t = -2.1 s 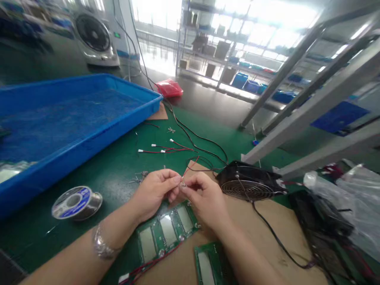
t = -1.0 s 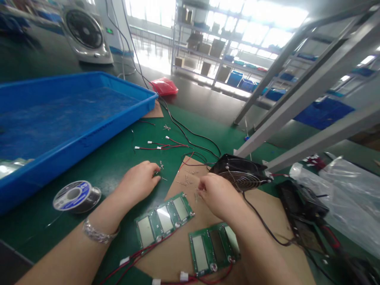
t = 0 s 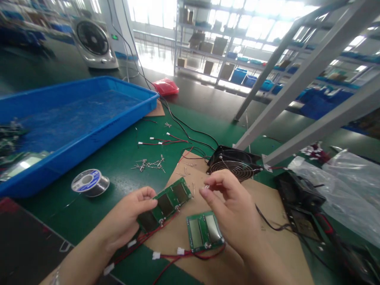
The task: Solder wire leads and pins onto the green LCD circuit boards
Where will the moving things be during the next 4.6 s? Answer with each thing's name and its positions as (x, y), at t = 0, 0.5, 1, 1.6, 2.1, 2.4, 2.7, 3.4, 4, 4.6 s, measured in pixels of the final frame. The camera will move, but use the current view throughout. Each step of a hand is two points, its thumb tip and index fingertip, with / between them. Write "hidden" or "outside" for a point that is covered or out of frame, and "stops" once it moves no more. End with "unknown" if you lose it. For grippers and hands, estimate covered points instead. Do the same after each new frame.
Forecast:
green LCD circuit board with wire leads: (165, 205) (173, 201) (174, 203) (176, 204) (179, 203) (177, 209) (162, 180) (172, 181) (177, 185) (180, 184)
small metal pin: (206, 187) (181, 192) (179, 192) (179, 193) hidden hidden hidden hidden hidden (191, 182)
small metal pin: hidden hidden hidden hidden hidden hidden hidden (196, 177) (172, 189) hidden
left hand: (161, 201)/(158, 199) (165, 198)/(176, 186) (167, 203)/(178, 188) (167, 205)/(179, 188) (169, 219)/(178, 197) (164, 231)/(173, 205) (155, 185)/(161, 170) (162, 183)/(169, 177) (168, 187)/(172, 189) (172, 191)/(179, 185)
right hand: (205, 187)/(205, 186) (189, 198)/(181, 194) (185, 196)/(180, 196) (187, 198)/(180, 197) (188, 205)/(180, 207) (186, 211)/(177, 216) (209, 186)/(202, 181) (203, 186)/(196, 182) (180, 199)/(173, 191) (177, 201)/(170, 193)

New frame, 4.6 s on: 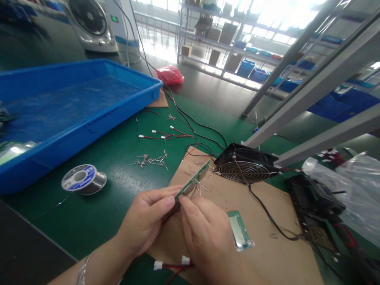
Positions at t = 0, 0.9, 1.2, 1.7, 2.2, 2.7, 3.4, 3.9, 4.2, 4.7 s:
green LCD circuit board with wire leads: (188, 188) (187, 191) (187, 190) (186, 188) (187, 187) (182, 187) (172, 193) (175, 196) (172, 198) (168, 205)
small metal pin: (201, 186) (206, 191) (205, 190) (204, 187) (205, 186) (198, 192) (188, 199) (190, 207) hidden hidden
small metal pin: hidden hidden hidden hidden hidden hidden hidden (227, 199) (246, 216) hidden
left hand: (178, 197)/(187, 189) (179, 198)/(188, 192) (176, 197)/(186, 190) (173, 198)/(183, 189) (177, 208)/(189, 196) (172, 210)/(181, 197) (158, 214)/(170, 203) (164, 218)/(176, 205) (162, 220)/(176, 206) (172, 232)/(187, 211)
right hand: (184, 209)/(176, 198) (187, 205)/(177, 204) (188, 206)/(177, 203) (187, 207)/(177, 203) (190, 204)/(182, 204) (177, 214)/(170, 206) (195, 185)/(198, 184) (235, 202)/(224, 198) (250, 219)/(244, 216) (275, 227)/(276, 232)

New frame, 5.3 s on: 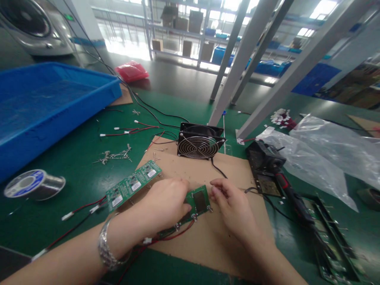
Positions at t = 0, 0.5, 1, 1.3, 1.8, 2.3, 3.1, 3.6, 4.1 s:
green LCD circuit board with wire leads: (184, 211) (175, 219) (168, 215) (167, 218) (171, 220) (149, 223) (148, 222) (152, 226) (147, 223)
small metal pin: hidden (208, 186) (188, 181) (185, 183) (180, 186) (174, 190) (168, 181) (172, 189) hidden
left hand: (185, 202)/(186, 197) (186, 202)/(195, 194) (174, 189)/(189, 179) (174, 189)/(186, 178) (179, 196)/(187, 183) (149, 195)/(167, 183) (140, 200)/(158, 187) (143, 204)/(162, 194) (138, 200)/(148, 193)
right hand: (214, 188)/(209, 185) (218, 188)/(214, 180) (193, 186)/(187, 183) (191, 186)/(185, 182) (194, 187)/(187, 190) (178, 153)/(176, 147) (166, 151)/(162, 154) (182, 173)/(178, 173) (147, 153)/(151, 147)

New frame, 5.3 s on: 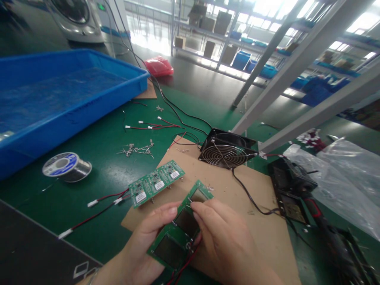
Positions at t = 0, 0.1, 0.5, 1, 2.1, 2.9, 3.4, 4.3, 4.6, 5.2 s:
green LCD circuit board with wire leads: (182, 226) (182, 226) (192, 215) (188, 211) (189, 210) (190, 212) (186, 210) (191, 210) (195, 213) (199, 212)
small metal pin: (190, 203) (190, 202) (195, 208) (203, 216) (203, 219) hidden hidden hidden hidden hidden
small metal pin: hidden hidden hidden hidden hidden hidden (143, 130) (194, 210) (194, 213) (190, 215)
left hand: (182, 209)/(193, 202) (182, 209)/(192, 201) (197, 220)/(197, 211) (188, 211)/(193, 204) (178, 222)/(193, 208) (181, 223)/(195, 209) (175, 219)/(194, 206) (182, 204)/(187, 198) (183, 212)/(187, 208) (188, 213)/(190, 210)
right hand: (195, 221)/(187, 210) (195, 220)/(187, 210) (206, 222)/(195, 224) unknown

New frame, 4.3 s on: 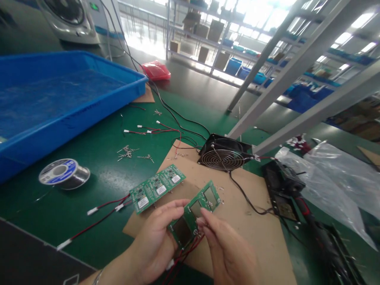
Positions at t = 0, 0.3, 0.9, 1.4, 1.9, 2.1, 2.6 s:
green LCD circuit board with wire leads: (194, 214) (199, 216) (202, 215) (206, 224) (195, 211) (192, 210) (202, 215)
small metal pin: hidden hidden hidden (232, 207) (219, 195) (217, 194) hidden
small metal pin: hidden hidden hidden (223, 225) (208, 211) (206, 210) hidden
small metal pin: (198, 214) (198, 217) (193, 219) (194, 227) (194, 236) (192, 232) hidden
left hand: (185, 208)/(190, 202) (187, 216)/(190, 212) (193, 217)/(193, 213) (199, 245)/(204, 236) (183, 232)/(185, 222) (181, 229)/(184, 220) (192, 235)/(201, 226)
right hand: (209, 231)/(199, 213) (210, 225)/(200, 219) (204, 226)/(194, 218) (203, 248)/(194, 242) (229, 213)/(221, 207) (215, 197)/(209, 192) (302, 213)/(289, 207)

